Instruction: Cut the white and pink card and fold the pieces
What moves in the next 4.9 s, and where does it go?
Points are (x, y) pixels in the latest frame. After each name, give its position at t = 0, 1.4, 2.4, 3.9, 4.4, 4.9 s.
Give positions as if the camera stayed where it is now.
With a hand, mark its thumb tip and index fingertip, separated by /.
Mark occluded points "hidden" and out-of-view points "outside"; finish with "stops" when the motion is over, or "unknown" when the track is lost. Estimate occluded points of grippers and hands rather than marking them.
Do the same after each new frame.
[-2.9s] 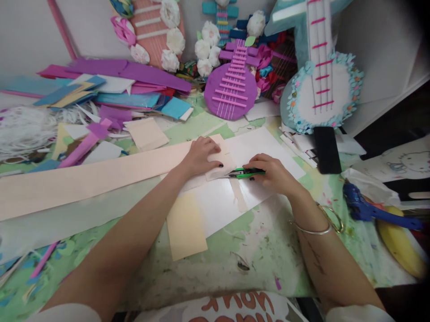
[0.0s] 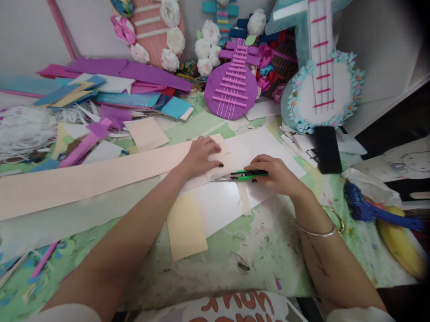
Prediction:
green utility knife: (248, 175) (243, 178) (242, 178) (242, 179) (267, 157) (270, 153)
folded pink paper piece: (219, 166) (219, 166) (219, 166) (219, 166) (219, 161) (215, 154)
left hand: (221, 164)/(219, 153) (222, 164)/(219, 153) (221, 163)/(219, 153) (221, 164)/(219, 153) (215, 150)/(218, 147) (196, 138)/(195, 129)
right hand: (259, 177)/(244, 172) (254, 181)/(240, 176) (253, 181)/(239, 176) (254, 182)/(238, 178) (273, 163)/(268, 155) (278, 161)/(274, 151)

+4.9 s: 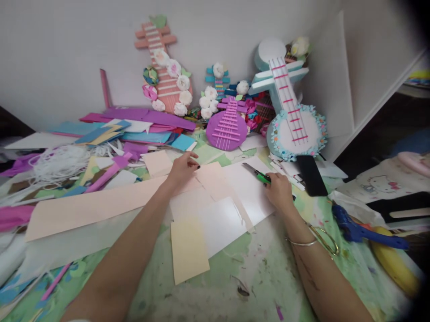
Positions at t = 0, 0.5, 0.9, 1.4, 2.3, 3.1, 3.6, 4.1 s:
green utility knife: (262, 178) (260, 175) (266, 175) (279, 185) (261, 184) (265, 174) (267, 181) (262, 178)
folded pink paper piece: (214, 180) (215, 180) (156, 163) hidden hidden hidden hidden hidden
left hand: (199, 166)/(198, 160) (199, 173)/(200, 168) (179, 160)/(181, 153) (257, 250)/(246, 211) (257, 243)/(247, 210) stops
right hand: (269, 184)/(265, 176) (268, 183)/(265, 176) (271, 185)/(268, 175) (276, 172)/(280, 166) (261, 183)/(263, 173) (256, 173)/(257, 178) (257, 172)/(255, 179) (244, 181)/(247, 183)

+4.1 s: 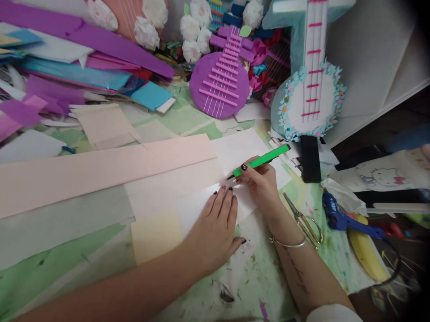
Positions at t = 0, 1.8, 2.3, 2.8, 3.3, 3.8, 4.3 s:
green utility knife: (261, 161) hidden (255, 176) stops
gold scissors: (304, 223) (304, 223) (304, 223) (304, 223) (318, 213) (270, 195) (260, 185)
left hand: (246, 237)/(236, 198) (245, 236)/(238, 201) (230, 231)/(234, 208) (233, 229)/(232, 225) (236, 230)/(243, 221) (248, 255)/(254, 237) (244, 255)/(256, 236)

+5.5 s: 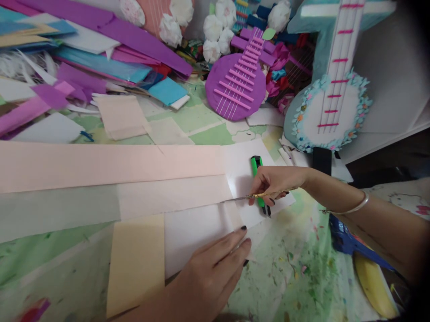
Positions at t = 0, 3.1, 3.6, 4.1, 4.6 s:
gold scissors: (261, 195) (300, 235) stops

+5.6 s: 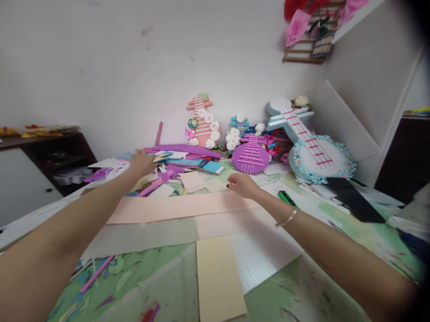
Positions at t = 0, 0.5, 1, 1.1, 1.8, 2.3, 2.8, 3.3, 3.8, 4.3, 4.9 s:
stack of pink paper squares: (192, 182) (194, 183) (195, 173) (197, 169) (227, 217) (213, 207) stops
thin translucent pink square: (216, 185) (216, 186) (222, 178) (224, 176) (246, 217) (249, 238) (255, 230) (252, 235) stops
left hand: (162, 164)/(159, 159) (194, 175)/(192, 172) (197, 163)/(196, 162) (202, 164)/(199, 159) (234, 204)/(230, 196) (214, 196)/(217, 189) (242, 237)/(244, 242) (247, 263)/(247, 265) (245, 257)/(246, 260) (244, 256)/(249, 263) (240, 256)/(248, 270)
right hand: (229, 186)/(228, 183) (212, 178)/(215, 176) unknown

